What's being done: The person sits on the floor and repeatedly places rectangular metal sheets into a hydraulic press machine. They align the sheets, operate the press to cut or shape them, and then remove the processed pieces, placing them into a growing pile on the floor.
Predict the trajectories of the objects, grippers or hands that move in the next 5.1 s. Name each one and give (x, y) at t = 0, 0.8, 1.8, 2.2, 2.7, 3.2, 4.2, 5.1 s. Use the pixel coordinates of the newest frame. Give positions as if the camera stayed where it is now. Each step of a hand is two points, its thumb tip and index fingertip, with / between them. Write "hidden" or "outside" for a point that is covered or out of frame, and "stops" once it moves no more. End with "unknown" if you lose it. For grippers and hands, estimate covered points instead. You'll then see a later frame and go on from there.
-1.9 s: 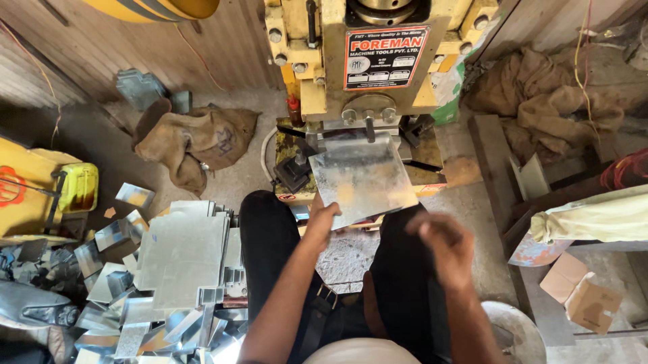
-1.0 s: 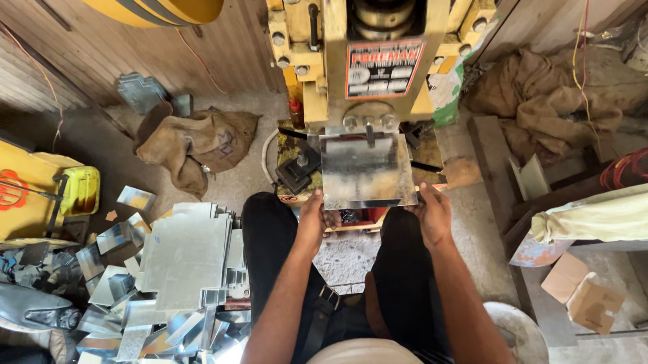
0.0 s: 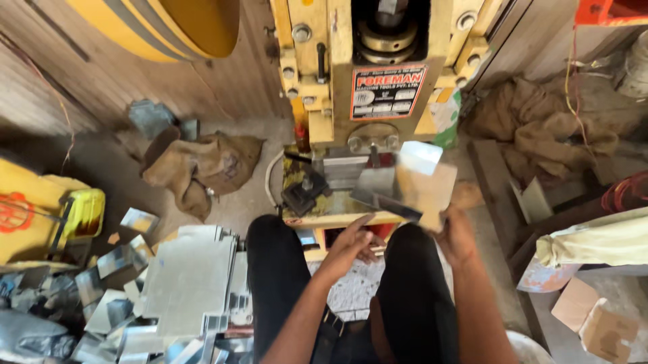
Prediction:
notched metal sheet: (407, 185) (363, 199) (372, 180) (384, 228) (368, 183) (367, 174) (366, 212) hidden
left hand: (369, 233)/(371, 215) (329, 222)/(328, 207) (367, 191)/(375, 210) (344, 231)/(355, 238) (343, 208)/(331, 188) (340, 200)/(324, 185) (351, 276)/(353, 265) (162, 275)/(130, 285)
right hand: (443, 205)/(435, 195) (373, 231)/(369, 233) (410, 223)/(391, 227) (444, 207)/(402, 198) (388, 207)/(407, 179) (391, 201)/(406, 182) (406, 218)/(412, 211) (343, 264)/(336, 261)

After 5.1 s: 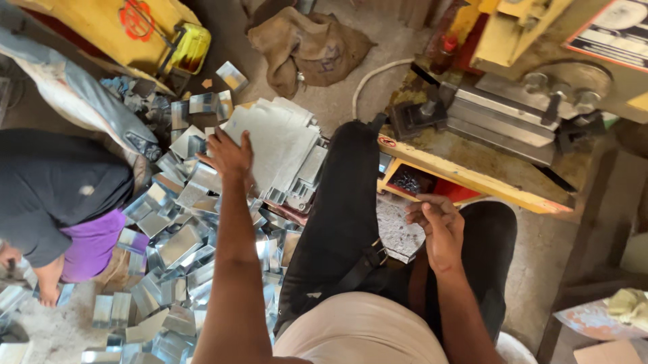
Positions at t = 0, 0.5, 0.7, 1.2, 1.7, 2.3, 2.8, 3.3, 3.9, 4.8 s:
notched metal sheet: (269, 147) (353, 105) (430, 139) (498, 177) (509, 154) (517, 155) (507, 164) (505, 156) (517, 151) (507, 142)
left hand: (245, 133)/(216, 129) (313, 81)/(296, 87) (372, 109)/(368, 118) (429, 182)/(428, 180) (437, 148)/(444, 155) (432, 140)/(452, 146) (467, 183)/(465, 163) (431, 168)/(437, 164) (423, 148)/(436, 164) (444, 155)/(448, 142)
right hand: (427, 206)/(419, 199) (420, 205)/(429, 180) (420, 229)/(419, 204) (531, 220)/(530, 198) (540, 190)/(545, 174) (578, 164)/(541, 156) (480, 263)/(470, 253) (518, 211)/(532, 193) (584, 206)/(545, 183) (491, 182)/(483, 178)

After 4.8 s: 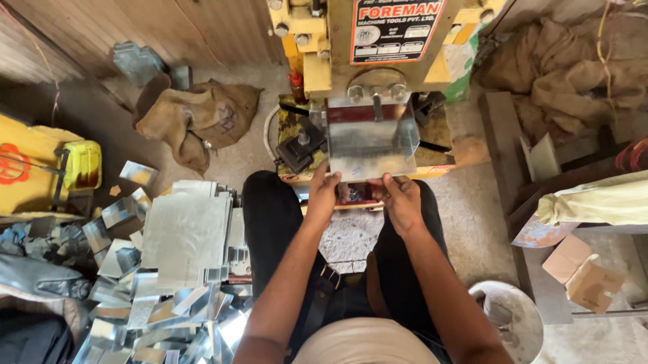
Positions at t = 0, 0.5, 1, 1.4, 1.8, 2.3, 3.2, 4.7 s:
notched metal sheet: (371, 142) (373, 137) (377, 131) (382, 166) (375, 129) (377, 122) (380, 167) hidden
notched metal sheet: (185, 235) (185, 235) (185, 235) (185, 235) (185, 235) (185, 235) (185, 235) (170, 237)
left hand: (339, 170)/(339, 157) (353, 190)/(361, 181) (372, 147)/(375, 164) (311, 154)/(345, 166) (342, 160)/(331, 136) (344, 154)/(329, 142) (347, 212)/(333, 187) (141, 218)/(124, 226)
right hand: (386, 174)/(380, 173) (387, 168)/(383, 168) (430, 169)/(403, 172) (426, 155)/(423, 134) (398, 155)/(418, 130) (401, 151)/(420, 131) (421, 171)/(429, 158) (368, 213)/(361, 212)

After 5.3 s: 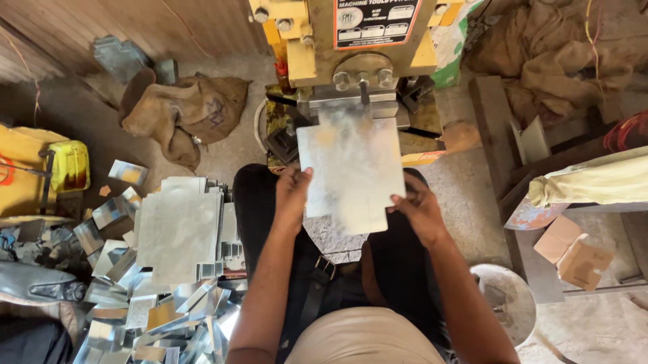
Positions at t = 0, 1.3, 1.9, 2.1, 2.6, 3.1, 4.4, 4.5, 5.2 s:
notched metal sheet: (351, 169) (366, 136) (367, 157) (363, 152) (358, 142) (362, 131) (358, 115) (363, 121) (368, 136)
left hand: (309, 169)/(310, 168) (302, 161)/(326, 147) (334, 176)/(332, 167) (330, 180)/(331, 175) (314, 168)/(326, 167) (302, 157)/(341, 179) (357, 154)/(359, 154) (363, 132)/(369, 147) (319, 152)/(336, 152)
right hand: (391, 197)/(394, 175) (404, 138)/(398, 127) (413, 175)/(428, 149) (406, 179)/(418, 152) (415, 152)/(410, 158) (410, 126)/(394, 123) (387, 163)/(375, 166) (397, 163)/(381, 168) (391, 152)/(419, 135)

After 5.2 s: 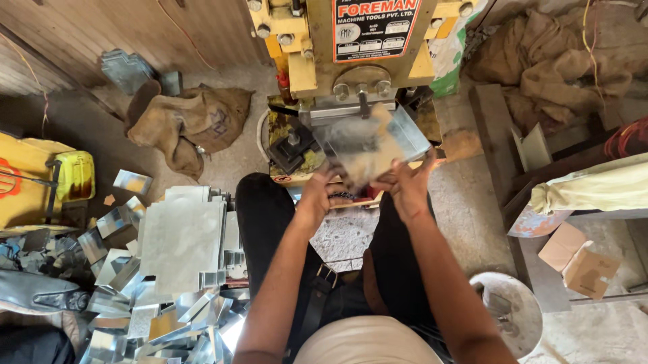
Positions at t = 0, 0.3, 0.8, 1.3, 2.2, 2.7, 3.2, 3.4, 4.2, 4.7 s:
notched metal sheet: (372, 147) (361, 132) (362, 127) (363, 133) (116, 315) hidden hidden hidden hidden hidden
notched metal sheet: (181, 241) (181, 241) (181, 241) (181, 241) (181, 241) (177, 242) (246, 211) (312, 189) (361, 156) (360, 151)
left hand: (323, 163)/(340, 162) (332, 162)/(317, 138) (331, 157)/(310, 140) (343, 169)/(317, 144) (221, 207)/(213, 198) (148, 247)/(103, 262) (197, 207)/(196, 216) (271, 176)/(272, 180) (325, 186)/(330, 184) (311, 173)/(325, 175)
right hand: (395, 163)/(422, 145) (383, 156)/(404, 135) (385, 151)/(410, 132) (408, 157)/(406, 138) (295, 232)/(287, 227) (321, 231)/(314, 231) (331, 261)/(327, 214) (353, 243)/(352, 203) (402, 185)/(406, 167) (422, 162)/(404, 154)

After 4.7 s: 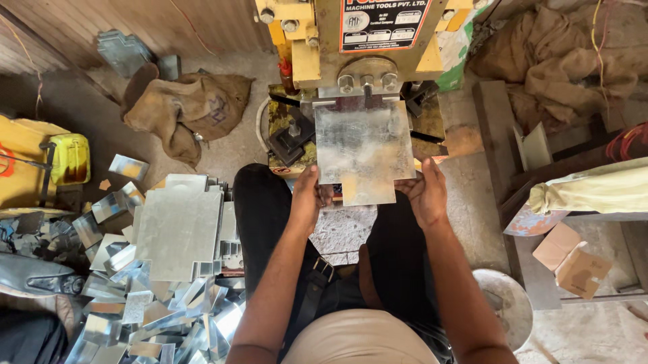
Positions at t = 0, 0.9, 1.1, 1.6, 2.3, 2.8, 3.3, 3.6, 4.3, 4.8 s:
notched metal sheet: (364, 146) (371, 154) (368, 167) (365, 153) (371, 125) (372, 138) (359, 133) (361, 135) (358, 142) (366, 154)
left hand: (313, 167)/(328, 169) (335, 189)/(357, 168) (343, 185)/(331, 163) (324, 190)/(329, 192) (297, 164)/(327, 165) (333, 175)/(337, 165) (324, 169)/(320, 148) (329, 193)/(342, 185) (354, 163)/(362, 182) (301, 165)/(329, 156)
right hand: (428, 160)/(409, 150) (368, 249)/(351, 225) (433, 200)/(426, 192) (411, 176)/(413, 159) (438, 135)/(411, 133) (392, 174)/(389, 165) (370, 167)/(365, 171) (372, 168)/(366, 171) (428, 160)/(395, 160) (408, 153)/(403, 136)

